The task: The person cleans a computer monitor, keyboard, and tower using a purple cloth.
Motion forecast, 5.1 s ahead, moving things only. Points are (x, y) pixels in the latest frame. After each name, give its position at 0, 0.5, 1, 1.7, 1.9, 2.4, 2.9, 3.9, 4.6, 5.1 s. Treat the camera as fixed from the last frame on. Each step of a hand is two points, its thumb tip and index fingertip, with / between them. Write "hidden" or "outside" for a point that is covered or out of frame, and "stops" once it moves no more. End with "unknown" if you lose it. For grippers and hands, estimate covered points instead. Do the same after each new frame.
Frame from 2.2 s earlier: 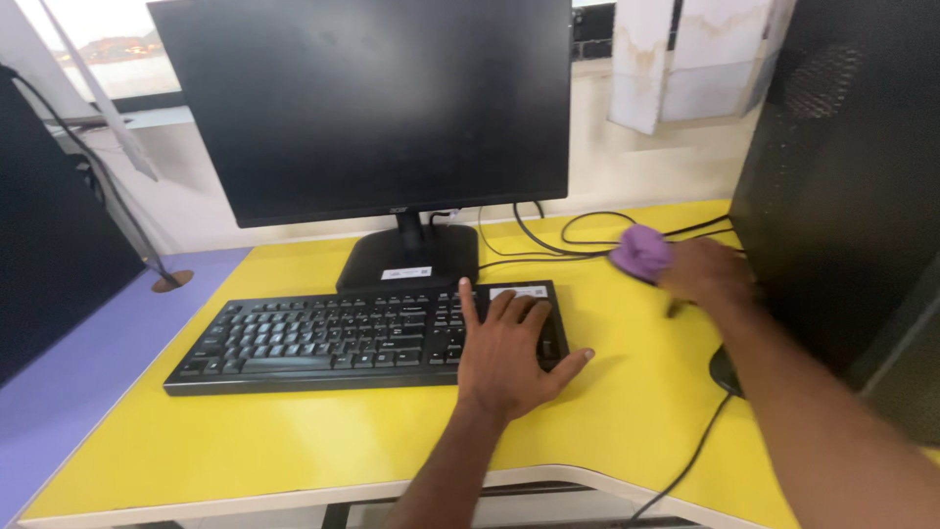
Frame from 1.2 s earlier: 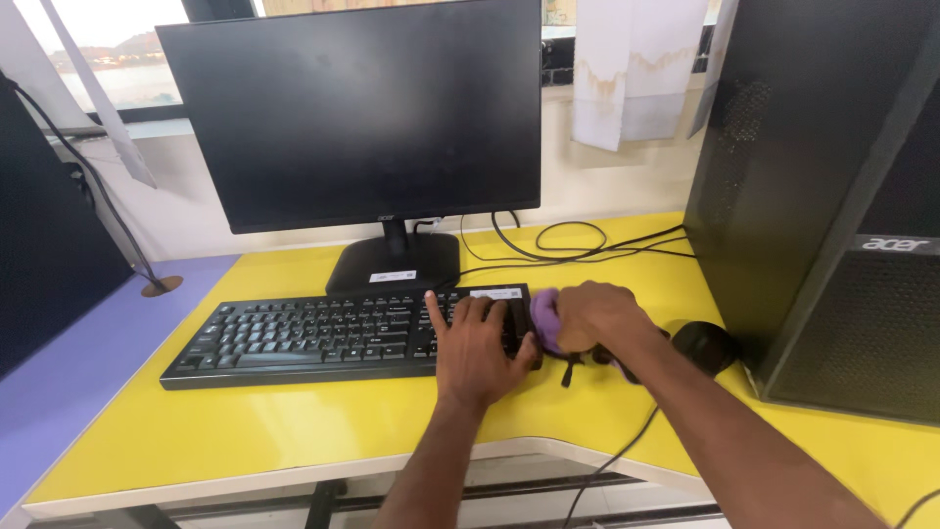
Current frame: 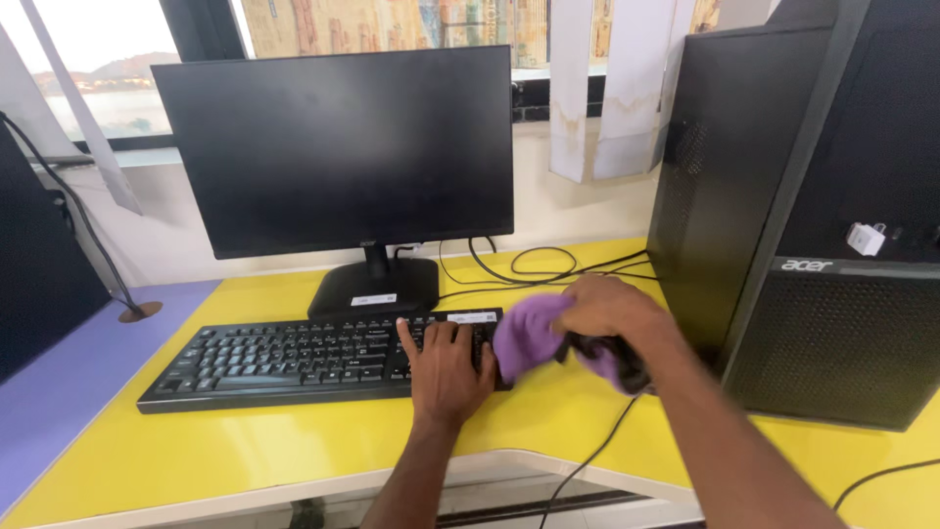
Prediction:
purple and grey cloth: (540, 335) (531, 313) (539, 309) (541, 308) (538, 310) (540, 307) (524, 315) stops
left hand: (485, 347)/(465, 334) (492, 348)/(465, 333) (505, 351)/(464, 338) (507, 355)/(466, 340) stops
right hand: (555, 334)/(563, 325) (528, 340)/(550, 318) (543, 336)/(556, 304) (548, 335)/(563, 306) (547, 338)/(558, 307) (549, 335)/(563, 308) (538, 339)/(549, 307) stops

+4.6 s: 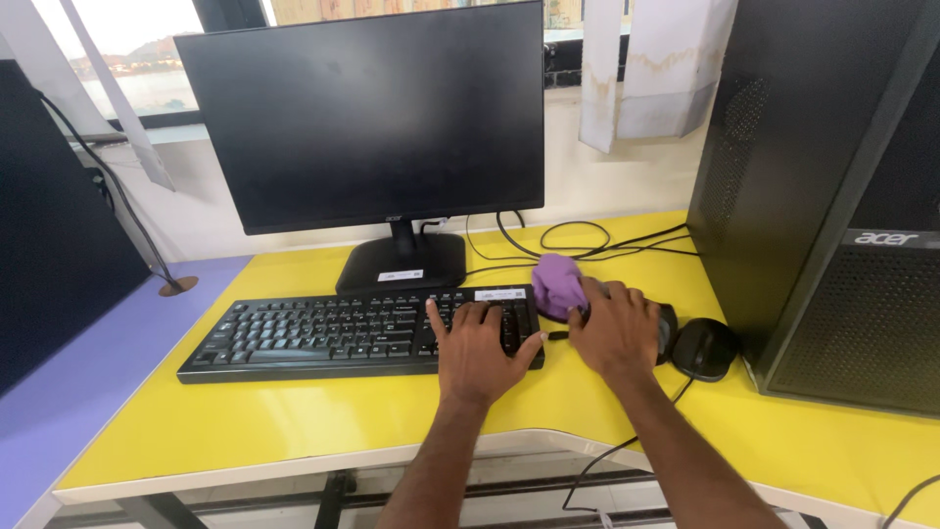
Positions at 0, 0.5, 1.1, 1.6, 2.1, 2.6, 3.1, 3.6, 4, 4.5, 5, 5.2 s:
purple and grey cloth: (561, 287) (559, 288) (639, 251) (576, 277) (552, 274) (552, 278) (546, 277) (501, 260) (475, 245) (529, 250) (528, 247) (526, 257)
left hand: (543, 337)/(497, 317) (541, 338)/(495, 321) (542, 337)/(490, 312) (547, 338)/(494, 314) (545, 335)/(491, 314) (543, 335)/(490, 316) (544, 333)/(489, 311) (506, 275)/(490, 279) (499, 281)/(484, 264) stops
right hand: (572, 315)/(586, 277) (571, 313)/(579, 277) (637, 280)/(653, 261) (592, 300)/(600, 286) (556, 300)/(566, 273) (563, 303)/(573, 279) (557, 299)/(564, 278) (520, 274)/(512, 253) (482, 252)/(488, 244) (538, 257)/(553, 255) (533, 254)/(542, 246) (535, 268)/(541, 254)

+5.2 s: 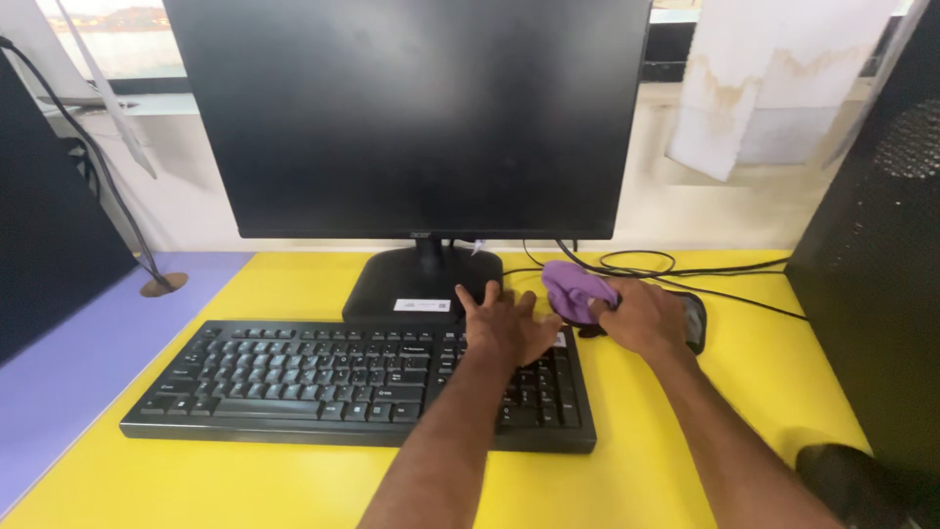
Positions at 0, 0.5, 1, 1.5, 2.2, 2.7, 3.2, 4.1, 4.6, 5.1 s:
purple and grey cloth: (582, 292) (590, 287) (596, 289) (564, 298) (416, 299) (190, 389) (213, 305) (256, 245) (228, 253) (237, 252)
black keyboard: (366, 381) (366, 381) (366, 381) (383, 373) (546, 362) (545, 351) stops
left hand: (554, 317)/(527, 299) (553, 317)/(529, 302) (505, 338)/(478, 318) (256, 337)/(200, 332) (376, 329)/(332, 337) (207, 390)/(201, 351) (198, 352)/(194, 340) (181, 326)/(168, 314) (180, 326)/(152, 303) (182, 322)/(145, 293)
right hand: (593, 308)/(600, 289) (603, 296)/(621, 282) (607, 302)/(633, 284) (560, 313)/(592, 313) (425, 312)/(449, 285) (187, 427)/(197, 383) (205, 330)/(232, 308) (260, 258)/(267, 241) (240, 268)/(237, 253) (241, 269)/(249, 251)

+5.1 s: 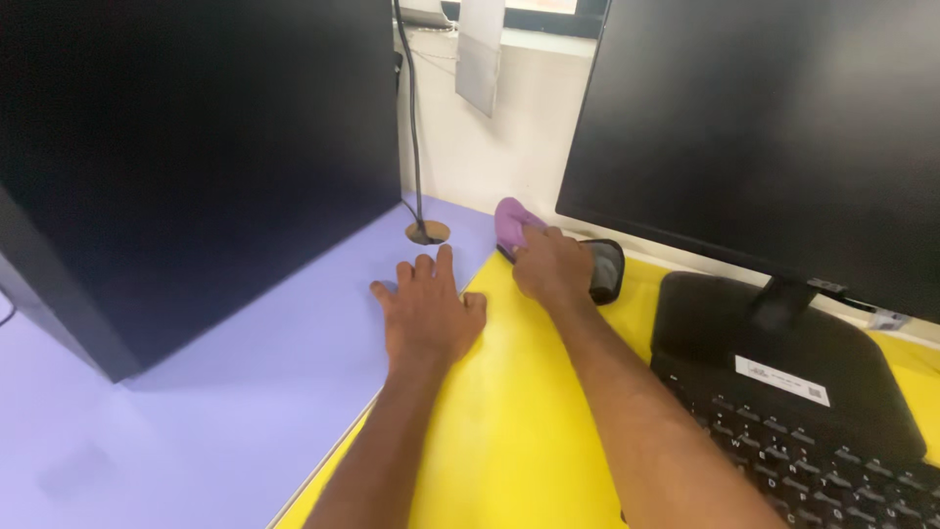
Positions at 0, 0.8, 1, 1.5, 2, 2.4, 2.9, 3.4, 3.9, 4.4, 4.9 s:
purple and grey cloth: (519, 229) (486, 305) (470, 346) (450, 404) (478, 356) (477, 357) (445, 372) (448, 393) (433, 404) (489, 448) (538, 458)
left hand: (469, 297)/(440, 249) (462, 337)/(441, 292) (424, 310)/(395, 264) (409, 340)/(407, 341) (449, 435)/(421, 376) (462, 426)/(415, 374) (464, 412)/(409, 349) (458, 405)/(416, 353) (463, 419)/(420, 392) (536, 481)/(485, 387) (599, 501)/(527, 405)
right hand: (520, 251)/(527, 231) (488, 342)/(491, 307) (477, 389)/(477, 349) (459, 448)/(463, 405) (475, 389)/(488, 347) (479, 393)/(492, 358) (458, 418)/(461, 377) (466, 452)/(465, 402) (414, 459)/(442, 424) (482, 516)/(513, 485) outside/(555, 498)

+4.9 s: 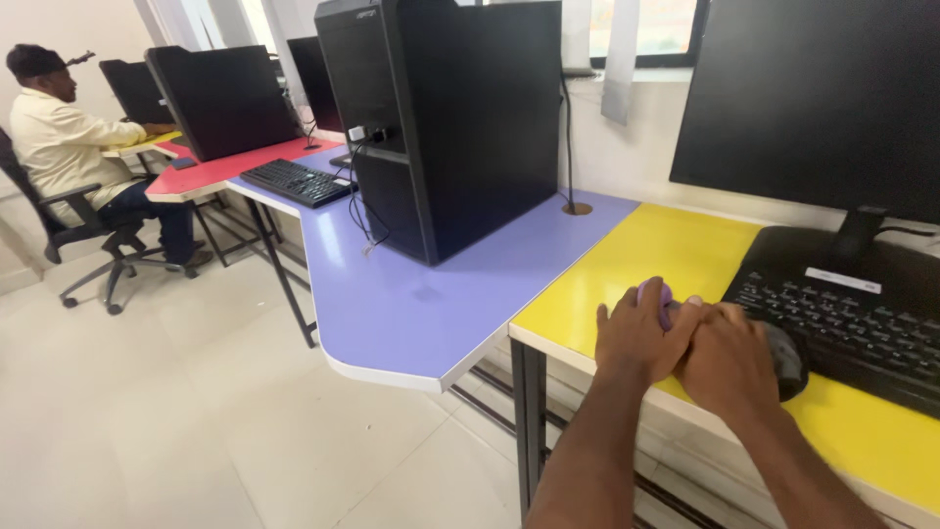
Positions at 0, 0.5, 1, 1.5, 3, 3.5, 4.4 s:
purple and grey cloth: (664, 304) (673, 312) (675, 312) (737, 345) (899, 407) outside outside
left hand: (698, 305)/(657, 282) (714, 318)/(664, 282) (718, 318)/(675, 293) (742, 363)/(690, 297) (884, 443)/(840, 405) outside/(859, 390) outside
right hand: (674, 341)/(676, 331) (675, 350)/(679, 327) (678, 360)/(695, 339) (757, 377)/(758, 353) (911, 463)/(930, 427) outside outside

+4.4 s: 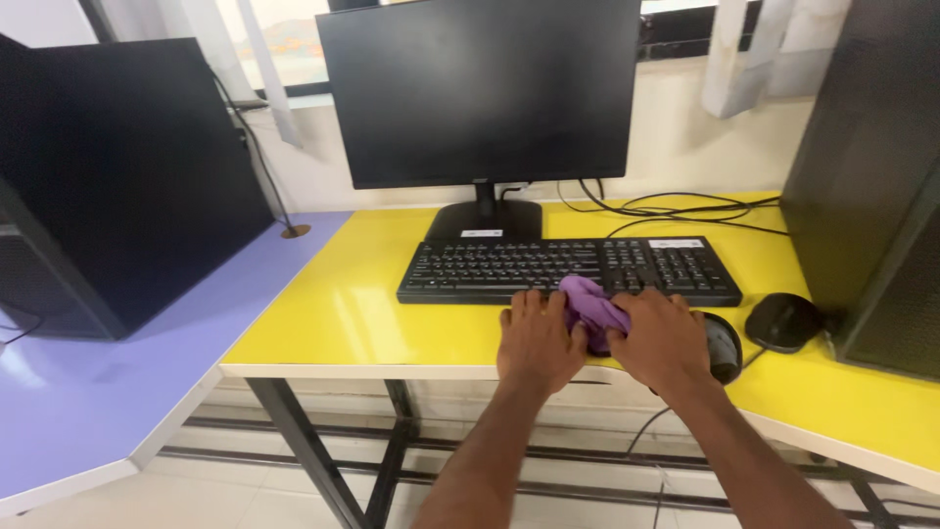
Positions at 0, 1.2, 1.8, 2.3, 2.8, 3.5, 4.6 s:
purple and grey cloth: (596, 312) (708, 305) (753, 301) (797, 298) (811, 304) (748, 295) (654, 256)
black wired mouse: (783, 322) hidden hidden hidden hidden (803, 368) hidden
left hand: (581, 331)/(560, 305) (611, 341)/(565, 304) (610, 342)/(567, 307) (607, 341)/(565, 305) (606, 343)/(565, 306) (604, 333)/(564, 301) (603, 325)/(564, 288)
right hand: (612, 332)/(617, 303) (729, 327)/(740, 288) (779, 332)/(793, 292) (838, 330)/(855, 301) (845, 340)/(873, 306) (740, 327)/(798, 284) (644, 289)/(693, 262)

